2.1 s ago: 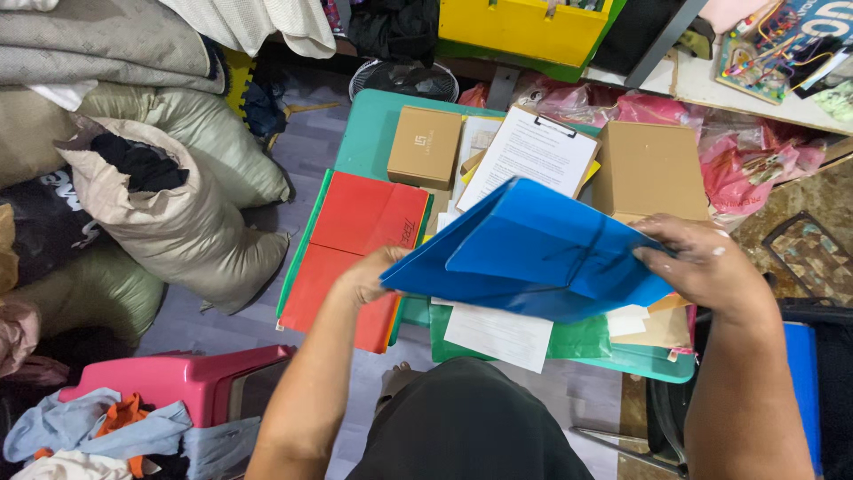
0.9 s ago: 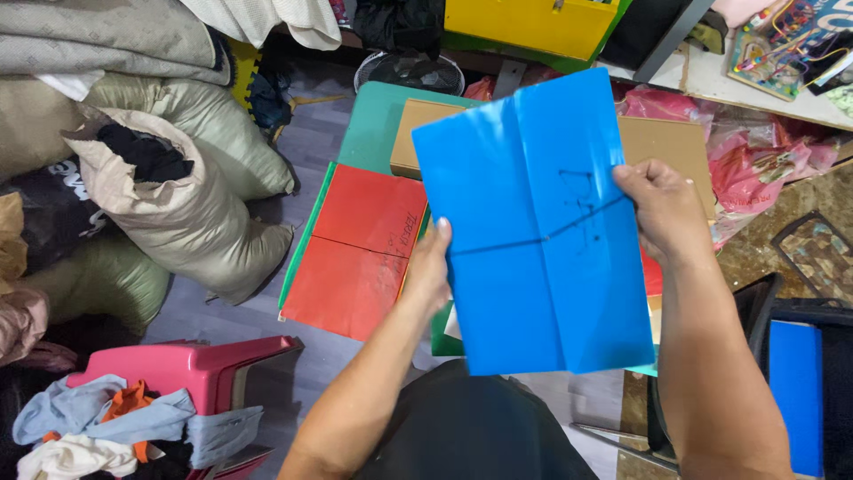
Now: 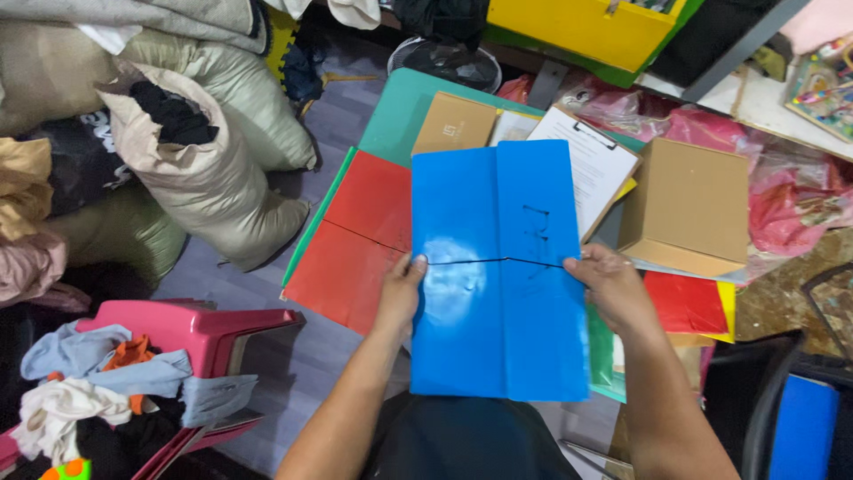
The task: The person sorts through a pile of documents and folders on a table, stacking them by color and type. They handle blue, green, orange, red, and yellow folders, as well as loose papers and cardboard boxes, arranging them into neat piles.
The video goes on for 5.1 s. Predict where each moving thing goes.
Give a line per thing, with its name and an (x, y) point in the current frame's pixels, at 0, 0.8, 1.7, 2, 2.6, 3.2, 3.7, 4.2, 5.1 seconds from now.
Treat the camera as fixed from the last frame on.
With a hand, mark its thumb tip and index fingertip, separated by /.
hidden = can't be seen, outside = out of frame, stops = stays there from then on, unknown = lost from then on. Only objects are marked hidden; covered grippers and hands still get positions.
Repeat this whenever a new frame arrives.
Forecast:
blue folder with elastic cord: (498, 269) (368, 234) (381, 239) (378, 229) (375, 229) (385, 235) stops
clipboard with printed page: (593, 163) (593, 163) (593, 163) (593, 163) (593, 163) (593, 163) (593, 163) (593, 163) (586, 193)
left hand: (423, 258)/(430, 252) (331, 213)/(331, 203) (345, 218)/(342, 208) (352, 230)/(351, 203) (356, 247)/(368, 223) (386, 248)/(389, 221) (498, 304)/(504, 301) (523, 298)/(525, 292) (488, 294)/(491, 290)
right hand: (566, 257)/(563, 257) (412, 252)/(427, 234) (430, 257)/(453, 243) (424, 265)/(444, 257) (432, 262)/(435, 261) (496, 313)/(500, 314) (551, 337)/(553, 332) (584, 323)/(578, 327) (586, 266)/(584, 264)

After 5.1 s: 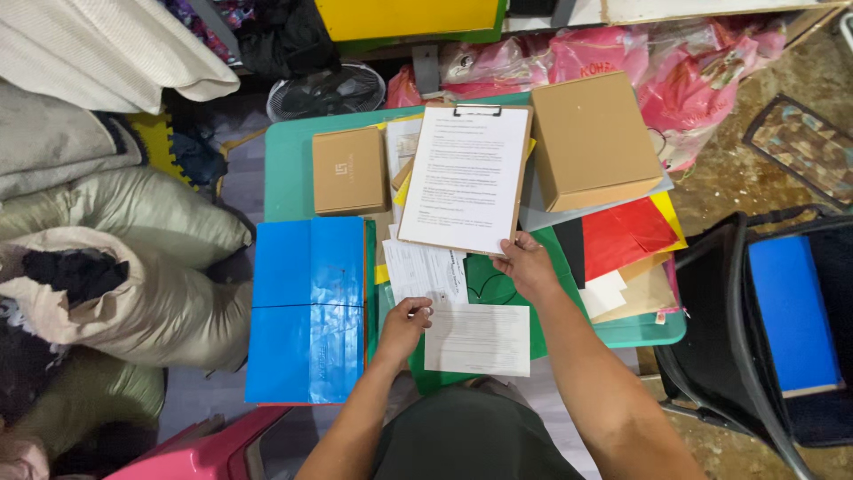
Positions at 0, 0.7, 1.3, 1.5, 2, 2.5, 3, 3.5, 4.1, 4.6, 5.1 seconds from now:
clipboard with printed page: (467, 177) (420, 216) (544, 243) (579, 247) (566, 264) (564, 260) (536, 314) (548, 257) (594, 236) (594, 151) (589, 155)
yellow spiral notebook: hidden (486, 155) (486, 155) (457, 168) (463, 175) (428, 174) (543, 220) (559, 265) (598, 238) (595, 152) (589, 154)
left hand: (428, 312)/(431, 304) (385, 276)/(385, 263) (422, 251)/(410, 233) (406, 195)/(388, 184) (418, 202)/(419, 188) (375, 220)/(371, 186) (465, 274)/(456, 236) (481, 303)/(479, 279) (419, 327)/(412, 314) (407, 338)/(398, 324) (451, 332)/(440, 303)
right hand: (504, 241)/(502, 240) (510, 269)/(499, 267) (576, 289)/(584, 259) (606, 298)/(616, 275) (597, 309)/(607, 290) (602, 302)/(608, 279) (607, 277)/(587, 268) (594, 290)/(592, 261) (645, 266)/(641, 242) (648, 167)/(653, 149) (585, 248)/(582, 242)

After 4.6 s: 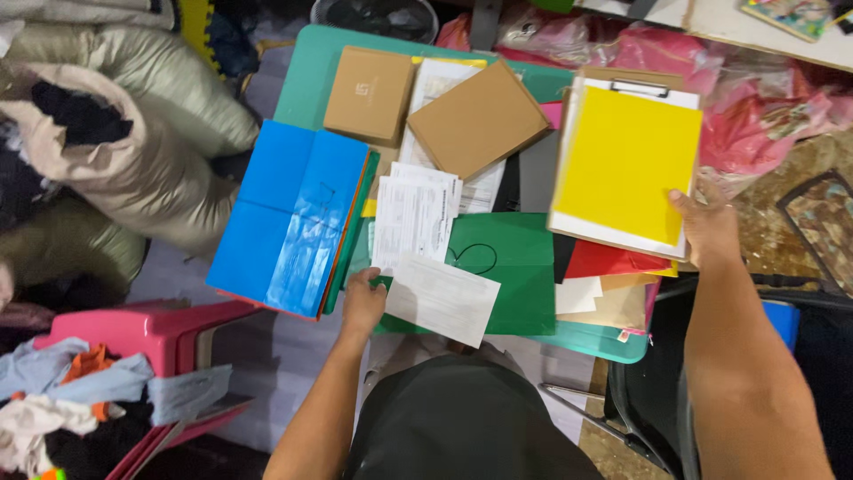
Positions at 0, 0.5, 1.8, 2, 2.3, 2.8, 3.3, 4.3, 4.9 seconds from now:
white printed paper sheet: (441, 300) (449, 302) (459, 269) (466, 274) (474, 271) (470, 281) (463, 273) (463, 281) (479, 275)
white printed forms: (414, 217) (414, 217) (390, 219) (393, 222) (393, 224) (401, 233) (408, 235) hidden hidden
left hand: (381, 285)/(377, 270) (424, 293)/(423, 262) (381, 231)/(356, 212) (382, 227)/(373, 219) (375, 226)/(368, 226) (389, 237)/(390, 220) (428, 252)/(429, 232) (402, 235)/(394, 220) (390, 224)/(388, 221)
right hand: (673, 196)/(685, 181) (581, 254)/(580, 248) (470, 263)/(472, 258) (477, 268)/(478, 264) (487, 268)/(487, 265) (486, 260)/(483, 256) (482, 254)/(490, 250) (472, 264)/(474, 261) (493, 260)/(489, 256)

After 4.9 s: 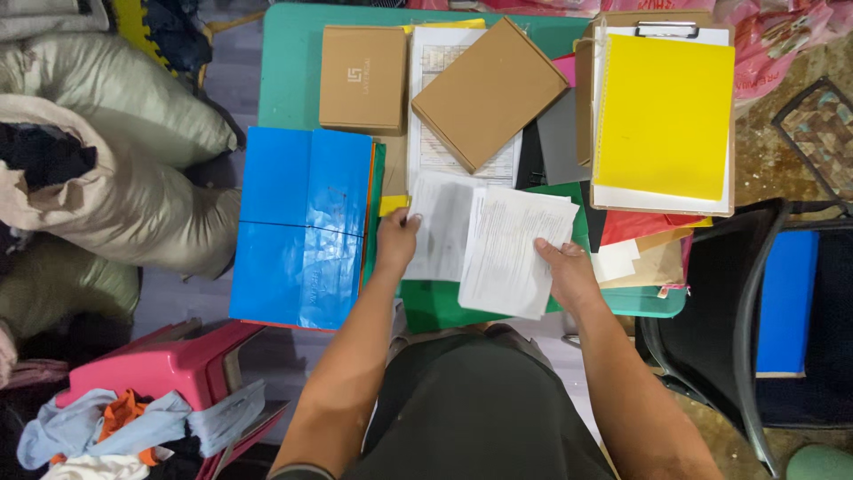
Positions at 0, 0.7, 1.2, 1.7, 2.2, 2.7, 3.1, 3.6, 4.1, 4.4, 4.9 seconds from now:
white printed paper sheet: (516, 253) (522, 257) (527, 256) (523, 262) (510, 263) (495, 261) (447, 265) (405, 299) (411, 307) (424, 299) (482, 278)
left hand: (419, 217)/(416, 215) (480, 238)/(486, 237) (498, 252)/(501, 239) (495, 250)/(498, 239) (479, 239)/(483, 236) (469, 243)/(467, 225) (412, 247)/(398, 221) (364, 292)/(362, 276) (361, 317)/(360, 300) (380, 307)/(382, 292) (436, 277)/(435, 263)
right hand: (540, 241)/(532, 236) (551, 248)/(542, 244) (559, 243)/(549, 239) (576, 231)/(556, 228) (580, 231)/(559, 221) (527, 235)/(521, 222) (465, 233)/(456, 227) (407, 262)/(396, 254) (415, 287)/(408, 281) (443, 282)/(435, 275) (503, 264)/(496, 258)

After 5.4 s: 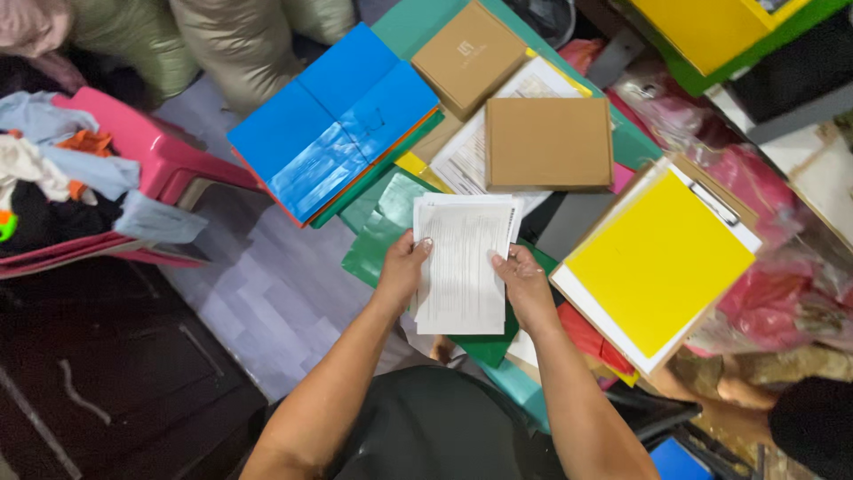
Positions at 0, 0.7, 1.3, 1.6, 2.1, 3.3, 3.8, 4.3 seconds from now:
white printed paper sheet: (462, 267) (443, 256) (456, 269) (464, 267) stops
small cardboard box with logo: (469, 55) (469, 55) (469, 55) (469, 55) (469, 55) outside outside outside
flat plain cardboard box: (548, 144) (548, 144) (548, 144) (548, 144) (573, 137) (525, 26) (478, 4) (483, 8)
green folder with black elastic loop: (450, 269) (450, 269) (450, 269) (468, 232) (436, 203) stops
left hand: (430, 242)/(437, 234) (421, 223)/(427, 222) (435, 224)/(425, 220) (444, 185)/(436, 171) (503, 100)/(502, 70) outside outside outside
right hand: (494, 258)/(492, 252) (499, 231)/(508, 225) (497, 240)/(507, 240) (526, 206)/(531, 209) (555, 167)/(554, 175) (529, 61)/(534, 62) (485, 30)/(490, 37) (486, 29)/(501, 35)

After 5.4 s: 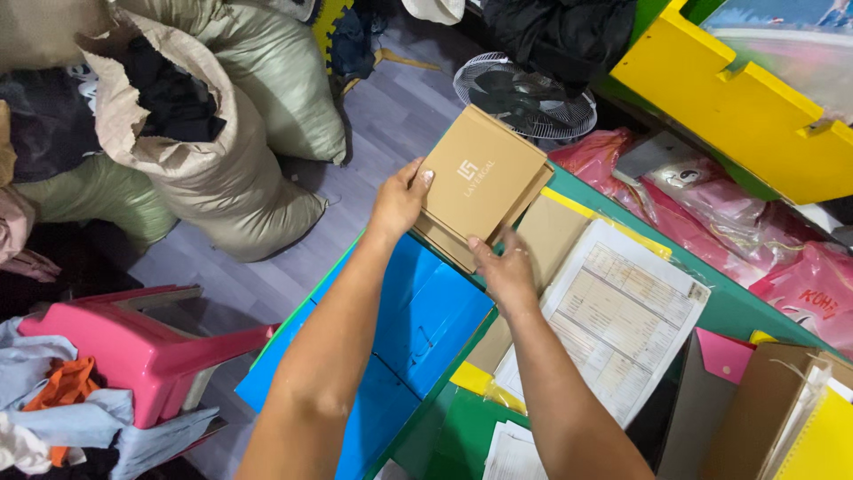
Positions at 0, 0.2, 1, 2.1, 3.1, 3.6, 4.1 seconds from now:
flat plain cardboard box: (484, 220) (481, 224) (452, 230) stops
documents in clear plastic sleeve: (606, 327) (606, 327) (602, 323) (599, 294) (586, 362) (583, 415) (628, 322)
left hand: (430, 172)/(422, 160) (428, 173)/(420, 160) (519, 344)/(507, 309) (545, 308)/(541, 278) (510, 369)/(514, 323) (512, 389)/(513, 356) (486, 448)/(476, 422)
right hand: (471, 239)/(499, 221) (468, 243)/(488, 229) (610, 374)/(647, 365) (619, 360)/(633, 356) (623, 415)/(632, 378) (629, 442)/(638, 409) (672, 359)/(692, 330)

